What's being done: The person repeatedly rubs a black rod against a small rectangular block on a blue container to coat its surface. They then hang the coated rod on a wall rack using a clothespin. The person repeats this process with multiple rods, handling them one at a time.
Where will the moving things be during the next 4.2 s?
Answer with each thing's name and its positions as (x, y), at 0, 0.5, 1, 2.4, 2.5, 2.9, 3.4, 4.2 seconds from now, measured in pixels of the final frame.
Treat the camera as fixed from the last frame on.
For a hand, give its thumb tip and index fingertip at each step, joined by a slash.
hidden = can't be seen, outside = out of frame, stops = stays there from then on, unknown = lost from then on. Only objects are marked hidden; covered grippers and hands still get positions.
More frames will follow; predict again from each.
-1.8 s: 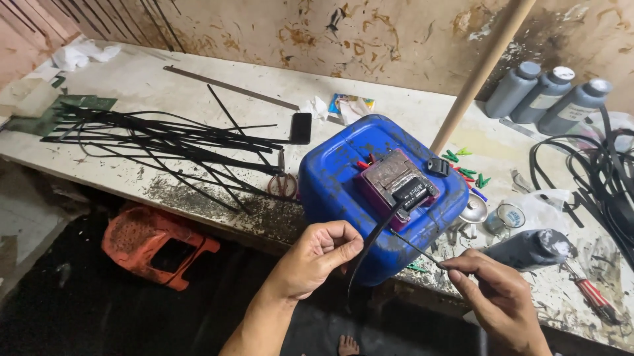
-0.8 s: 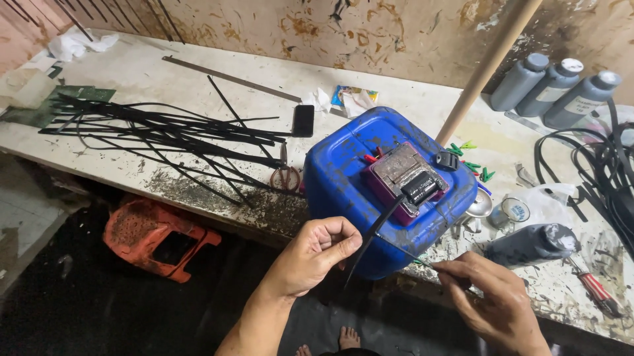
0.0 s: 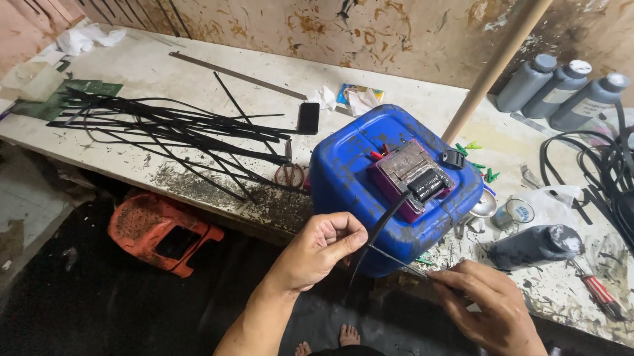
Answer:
long black strap: (369, 240) (365, 239) (360, 238) (340, 233) (339, 233) (349, 228) (354, 226) (354, 232)
thin metal applicator rod: (401, 263) (394, 261) (440, 184) (425, 160) (432, 168) (458, 205) (441, 217) (405, 241)
left hand: (367, 235)/(362, 246) (364, 233)/(358, 245) (358, 235)/(351, 246) (332, 240)/(328, 246) (332, 237)/(329, 243) (339, 237)/(335, 245) (344, 234)/(338, 243) (348, 236)/(343, 243)
right hand: (436, 286)/(429, 273) (428, 284)/(423, 271) (458, 226)/(455, 206) (438, 180)/(424, 170) (452, 199)/(446, 180) (480, 240)/(477, 222) (459, 249)/(455, 232) (447, 271)/(435, 256)

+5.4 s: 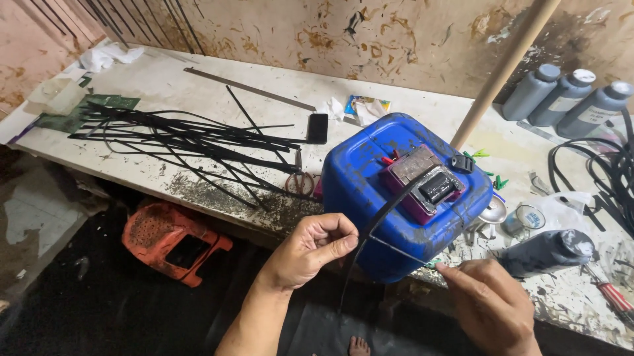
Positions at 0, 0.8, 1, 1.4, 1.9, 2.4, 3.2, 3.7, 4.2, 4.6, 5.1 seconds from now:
long black strap: (365, 235) (367, 234) (368, 231) (374, 224) (375, 223) (375, 222) (369, 222) stops
thin metal applicator rod: (403, 252) (403, 253) (486, 221) (472, 213) (455, 224) (414, 246) (403, 240) (395, 248) (395, 246) (391, 248) (400, 242)
left hand: (357, 241)/(351, 249) (361, 239)/(356, 247) (360, 237)/(354, 247) (363, 235)/(358, 243) (367, 230)/(363, 238) (370, 224)/(365, 233) (364, 224)/(361, 230) (361, 224)/(359, 230) stops
right hand: (451, 274)/(441, 265) (454, 271)/(443, 264) (507, 253)/(513, 246) (491, 247)/(490, 231) (479, 254)/(473, 242) (457, 269)/(445, 255) (442, 258)/(440, 246) (436, 255)/(431, 251) (433, 256)/(432, 252) (430, 265)/(429, 256) (438, 253)/(437, 253)

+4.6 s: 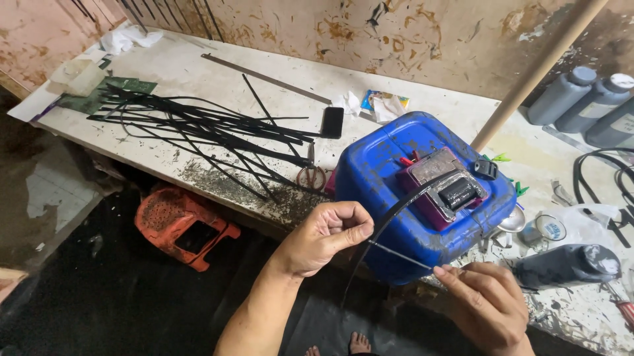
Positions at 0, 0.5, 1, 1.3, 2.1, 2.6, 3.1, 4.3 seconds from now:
long black strap: (379, 227) (380, 228) (379, 230) (378, 227) (381, 226) (350, 201) (331, 199) (319, 162)
thin metal applicator rod: (401, 255) (411, 250) (407, 252) (399, 261) (445, 234) (441, 237) (423, 241) (481, 203)
left hand: (372, 229)/(369, 236) (372, 232)/(368, 241) (372, 233)/(368, 242) (371, 231)/(367, 239) (374, 232)/(369, 242) (344, 212)/(343, 212) (326, 211)/(326, 215) (307, 192)/(305, 193)
right hand: (441, 276)/(441, 268) (451, 264)/(450, 265) (444, 275)/(445, 268) (436, 279)/(438, 270) (473, 254)/(476, 253) (467, 253)/(473, 249) (451, 250)/(456, 248) (506, 239)/(506, 226)

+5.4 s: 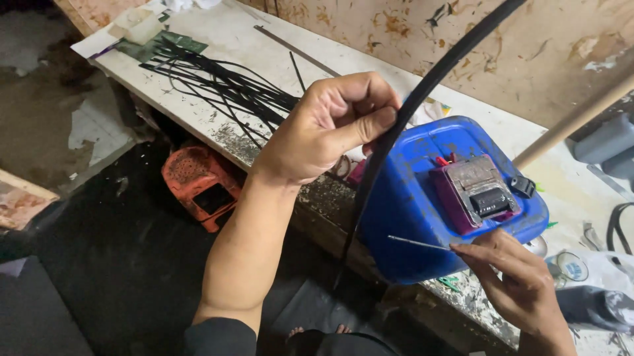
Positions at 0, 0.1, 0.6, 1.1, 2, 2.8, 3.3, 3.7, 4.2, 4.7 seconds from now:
long black strap: (401, 119) (406, 114) (415, 114) (417, 118) (422, 117) (440, 115) (428, 119) (439, 109) (450, 98) (439, 99)
thin metal applicator rod: (420, 243) (409, 240) (393, 225) (389, 228) (385, 232) (396, 240) (515, 226) (484, 234) (417, 240) (390, 235)
left hand: (395, 118)/(394, 123) (398, 113)/(397, 123) (405, 117)/(403, 125) (408, 119)/(404, 129) (412, 117)/(414, 125) (430, 114)/(428, 123) (414, 127)/(408, 130) (425, 120)/(421, 124) (440, 100)/(431, 112) (428, 97)/(423, 109)
right hand: (463, 258)/(453, 244) (453, 253)/(445, 239) (448, 233)/(431, 228) (442, 235)/(426, 227) (438, 242)/(422, 233) (453, 247)/(435, 241) (527, 265)/(537, 250) (497, 265)/(498, 252) (465, 254)/(453, 243) (443, 239)/(424, 235)

